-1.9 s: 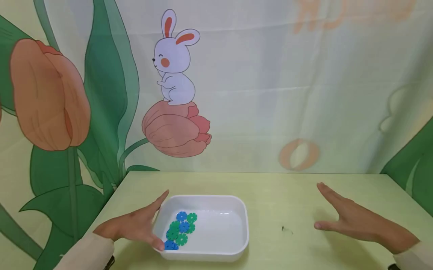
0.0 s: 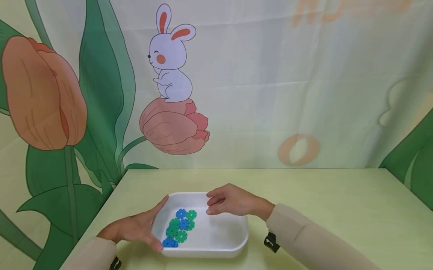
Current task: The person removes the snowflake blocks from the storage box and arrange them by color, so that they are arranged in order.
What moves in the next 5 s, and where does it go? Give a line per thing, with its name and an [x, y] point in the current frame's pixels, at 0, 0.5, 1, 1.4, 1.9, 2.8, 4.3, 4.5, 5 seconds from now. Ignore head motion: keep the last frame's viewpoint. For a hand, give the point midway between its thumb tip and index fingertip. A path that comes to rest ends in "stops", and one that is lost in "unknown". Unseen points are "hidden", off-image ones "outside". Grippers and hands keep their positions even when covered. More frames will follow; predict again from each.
green snowflake block: [191, 214] [191, 214] [191, 214] [191, 214] [191, 215] [196, 225] [234, 203] [249, 204] [271, 208]
right hand: [208, 198] [196, 204] [190, 199] [190, 203] [192, 207] [198, 217] [234, 197] [248, 198] [268, 202]

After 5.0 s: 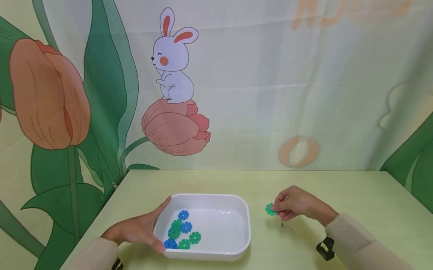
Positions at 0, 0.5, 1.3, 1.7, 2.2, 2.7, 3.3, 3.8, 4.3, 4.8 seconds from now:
green snowflake block: [271, 209] [278, 217] stops
right hand: [269, 203] [274, 210] [272, 211] [267, 200] [246, 192] [231, 194] [208, 203] [197, 213] [194, 223] [195, 228]

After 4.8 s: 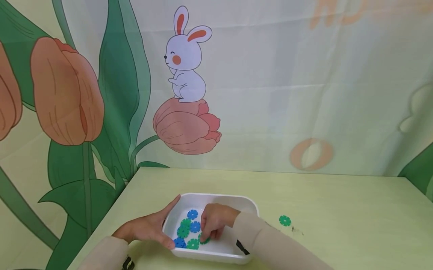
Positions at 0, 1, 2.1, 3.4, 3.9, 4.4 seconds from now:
green snowflake block: [204, 238] [204, 237] [208, 218] [275, 209] [288, 212] [297, 214]
right hand: [204, 228] [206, 228] [209, 210] [272, 202] [285, 204] [292, 206]

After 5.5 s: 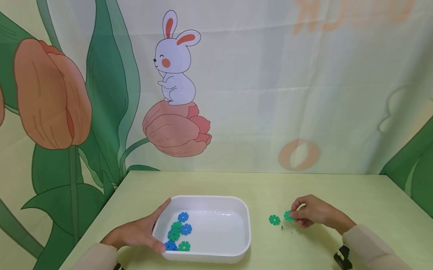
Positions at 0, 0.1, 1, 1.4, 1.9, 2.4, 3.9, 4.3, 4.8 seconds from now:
right hand: [285, 208] [285, 209] [286, 211] [287, 212] [288, 213] [287, 207] [216, 197] [203, 201] [193, 214]

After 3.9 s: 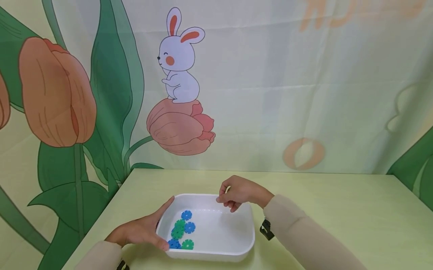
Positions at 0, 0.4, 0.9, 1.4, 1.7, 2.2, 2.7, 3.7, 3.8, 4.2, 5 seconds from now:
green snowflake block: [187, 245] [187, 245] [187, 245] [187, 245] [187, 245] [188, 245] [189, 242] [194, 233] [195, 232] [204, 220] [227, 214]
right hand: [220, 196] [207, 200] [197, 213] [192, 229] [190, 233] [191, 234] [192, 233] [198, 222] [198, 221] [208, 211] [230, 207]

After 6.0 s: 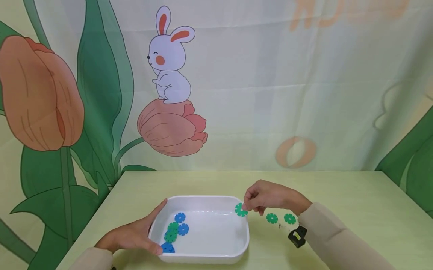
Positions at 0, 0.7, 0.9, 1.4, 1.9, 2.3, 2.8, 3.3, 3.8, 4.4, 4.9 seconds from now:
green snowflake block: [242, 210] [257, 207] [263, 208] [277, 207] [289, 208] [298, 210] [307, 212] [309, 218] stops
right hand: [243, 203] [256, 201] [261, 200] [274, 200] [285, 201] [294, 202] [301, 204] [304, 210] [303, 211] [304, 212] [298, 202]

